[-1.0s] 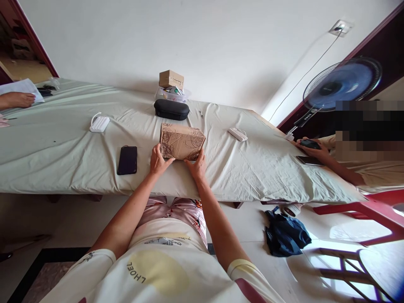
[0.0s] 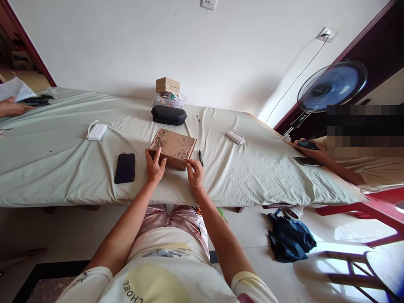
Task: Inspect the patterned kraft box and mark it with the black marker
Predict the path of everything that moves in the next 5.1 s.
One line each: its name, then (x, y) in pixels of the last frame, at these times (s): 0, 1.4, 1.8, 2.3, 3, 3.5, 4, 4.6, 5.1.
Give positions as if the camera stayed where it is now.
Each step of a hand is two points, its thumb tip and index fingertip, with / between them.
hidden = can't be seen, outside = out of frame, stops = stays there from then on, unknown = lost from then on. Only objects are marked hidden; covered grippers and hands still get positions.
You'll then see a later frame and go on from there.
left hand: (165, 158)/(159, 148) (165, 159)/(164, 149) (169, 165)/(162, 152) (162, 158)/(157, 147) (166, 160)/(162, 149) (166, 160)/(164, 149) (167, 160)/(160, 151) (165, 160)/(163, 152) (167, 161)/(169, 155)
right hand: (188, 163)/(186, 161) (189, 163)/(190, 157) (184, 164)/(193, 152) (181, 164)/(181, 165) (169, 163)/(169, 151) (183, 164)/(185, 150) (179, 170)/(182, 156) (188, 162)/(191, 156) (179, 165)/(179, 155)

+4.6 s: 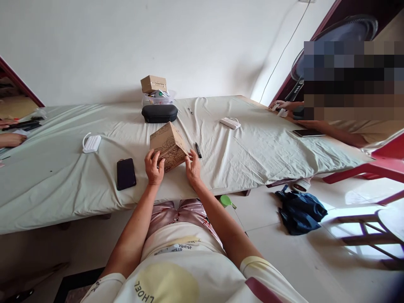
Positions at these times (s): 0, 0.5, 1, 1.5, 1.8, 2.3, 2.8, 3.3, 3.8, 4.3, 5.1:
left hand: (163, 159)/(159, 152) (165, 160)/(166, 154) (166, 160)/(168, 153) (163, 159)/(156, 150) (171, 162)/(165, 153) (157, 159)/(158, 152) (161, 161)/(152, 152) (155, 159)/(149, 153) (160, 158)/(150, 151) (162, 163)/(151, 153) (161, 162)/(151, 153)
right hand: (186, 156)/(188, 150) (178, 162)/(176, 151) (181, 160)/(179, 150) (176, 168)/(170, 158) (174, 169)/(166, 160) (191, 159)/(192, 147) unknown

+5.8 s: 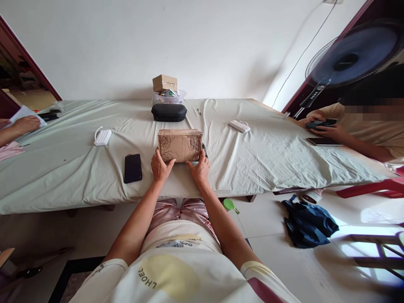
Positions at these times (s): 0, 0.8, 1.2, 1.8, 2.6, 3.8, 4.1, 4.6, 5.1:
left hand: (173, 159)/(157, 149) (175, 158)/(153, 147) (168, 155)/(155, 147) (170, 156)/(164, 147) (177, 161)/(175, 152) (170, 159)/(167, 154) (175, 161)/(172, 158) (170, 159)/(171, 163) (172, 160)/(164, 151)
right hand: (189, 160)/(202, 150) (192, 158)/(198, 148) (200, 156)/(198, 152) (192, 159)/(189, 156) (196, 158)/(198, 148) (201, 155)/(201, 152) (198, 156)/(200, 153) (190, 160)/(191, 153) (193, 159)/(190, 157)

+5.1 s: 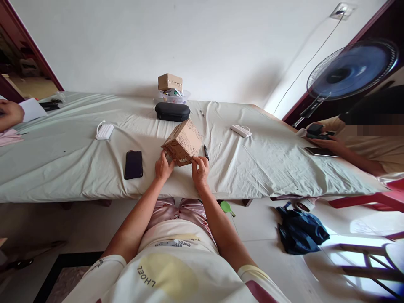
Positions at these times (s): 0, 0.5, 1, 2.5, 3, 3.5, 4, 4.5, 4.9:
left hand: (173, 159)/(166, 150) (169, 158)/(163, 147) (166, 160)/(162, 154) (176, 158)/(177, 153) (168, 156)/(174, 151) (162, 154)/(160, 148) (174, 160)/(159, 149) (179, 163)/(157, 145) (167, 163)/(158, 148)
right hand: (195, 160)/(192, 158) (196, 160)/(193, 157) (190, 163)/(190, 162) (181, 169)/(177, 156) (192, 163)/(191, 150) (195, 164)/(200, 153) (188, 164)/(203, 151) (190, 163)/(206, 150) (198, 165)/(204, 152)

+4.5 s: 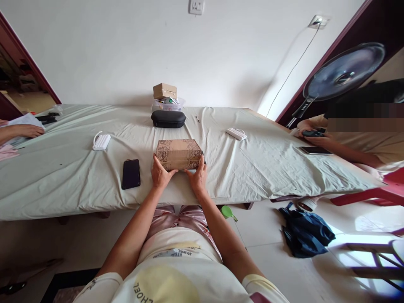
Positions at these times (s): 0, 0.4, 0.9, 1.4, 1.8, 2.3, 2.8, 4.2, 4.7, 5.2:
left hand: (176, 169)/(153, 153) (165, 170)/(155, 155) (162, 170)/(154, 156) (162, 170)/(155, 157) (162, 170)/(155, 157) (162, 170)/(155, 157) (161, 167)/(152, 156) (164, 160)/(164, 153) (177, 166)/(180, 156) (162, 164)/(155, 152)
right hand: (187, 168)/(202, 155) (196, 170)/(200, 156) (193, 171)/(196, 159) (193, 170)/(196, 159) (193, 170)/(196, 159) (193, 170)/(195, 160) (192, 169)/(195, 159) (198, 156)/(197, 156) (185, 156)/(183, 156) (196, 159)/(198, 153)

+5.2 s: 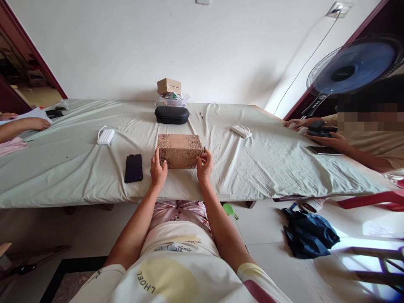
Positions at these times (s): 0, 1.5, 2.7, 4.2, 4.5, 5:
black marker: (205, 151) (205, 151) (205, 151) (205, 151) (204, 153) (214, 162)
left hand: (165, 159)/(158, 147) (174, 163)/(156, 150) (161, 160)/(158, 153) stops
right hand: (199, 156)/(201, 150) (187, 162)/(200, 151) (199, 160)/(201, 155) (203, 156)/(203, 151) (198, 156)/(200, 154) (214, 165)/(215, 163)

